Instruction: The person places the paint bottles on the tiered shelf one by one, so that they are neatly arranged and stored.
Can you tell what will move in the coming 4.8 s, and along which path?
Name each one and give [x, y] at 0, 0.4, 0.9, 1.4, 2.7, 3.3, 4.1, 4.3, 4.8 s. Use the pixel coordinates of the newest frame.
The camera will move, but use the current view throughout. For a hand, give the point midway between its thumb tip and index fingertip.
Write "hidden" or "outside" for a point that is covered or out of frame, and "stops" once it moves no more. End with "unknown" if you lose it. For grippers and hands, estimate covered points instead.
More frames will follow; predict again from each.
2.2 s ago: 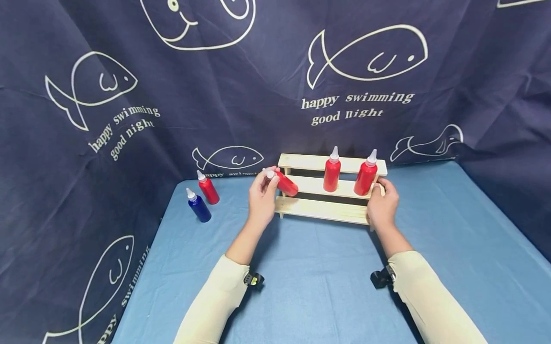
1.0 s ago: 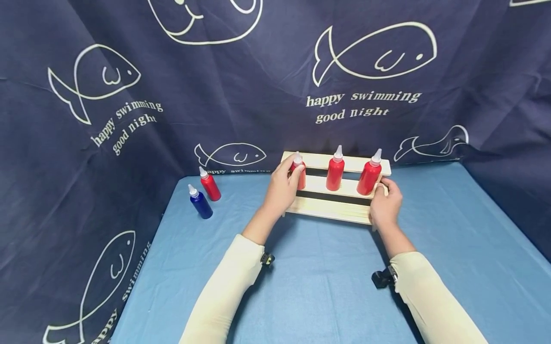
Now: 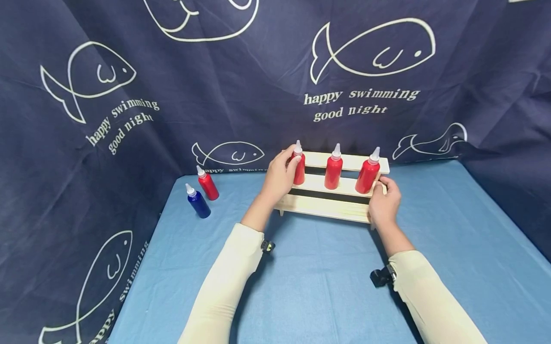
left hand: [305, 151] [302, 150] [293, 158] [282, 167] [251, 197] [218, 213] [203, 204] stops

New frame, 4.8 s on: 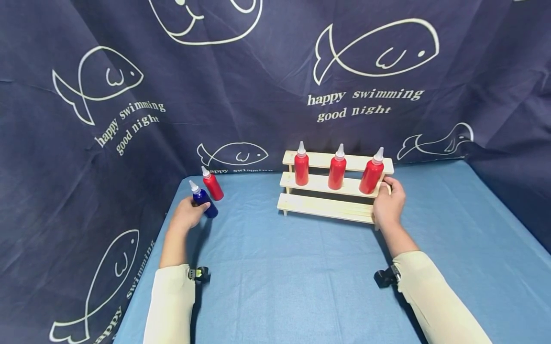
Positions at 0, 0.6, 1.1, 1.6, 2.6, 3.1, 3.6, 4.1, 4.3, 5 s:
blue paint bottle: [204, 202] [206, 191] [209, 190] [216, 189] [241, 185] [254, 186] [269, 189] [280, 194] [283, 194] [293, 195]
left hand: [207, 203] [211, 190] [212, 189] [220, 187] [248, 186] [263, 186] [278, 189] [289, 193] [292, 195] [302, 196]

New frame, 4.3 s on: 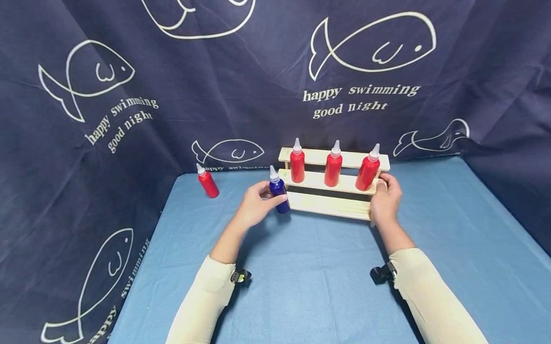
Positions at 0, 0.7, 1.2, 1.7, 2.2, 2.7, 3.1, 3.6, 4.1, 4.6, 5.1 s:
blue paint bottle: [279, 192] [289, 193] [292, 192] stops
left hand: [288, 192] [298, 193] [302, 192] [302, 193] [302, 194] [302, 195] [296, 197] [278, 195] [263, 186] [242, 175] [222, 173]

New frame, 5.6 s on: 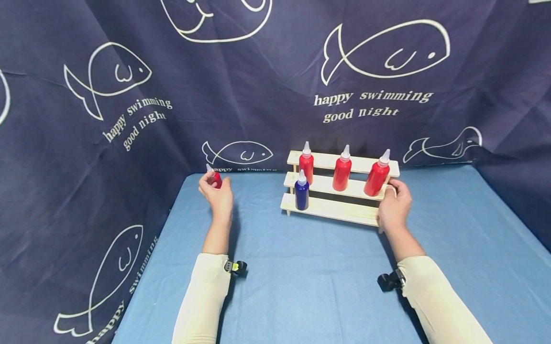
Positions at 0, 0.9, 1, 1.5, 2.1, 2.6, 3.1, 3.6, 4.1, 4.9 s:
red paint bottle: [215, 180] [214, 178] [214, 178] [214, 178] [217, 183] [222, 184] [229, 186] [239, 184] [253, 185] [270, 191]
left hand: [223, 176] [216, 175] [217, 175] [221, 176] [219, 178] [222, 177] [229, 178] [240, 175] [253, 175] [273, 181]

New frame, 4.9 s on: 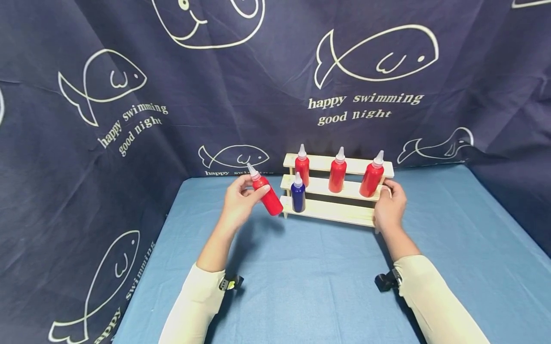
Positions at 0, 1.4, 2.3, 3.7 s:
red paint bottle: [266, 193] [299, 206] [319, 208] [334, 200]
left hand: [269, 184] [306, 199] [327, 203] [341, 193]

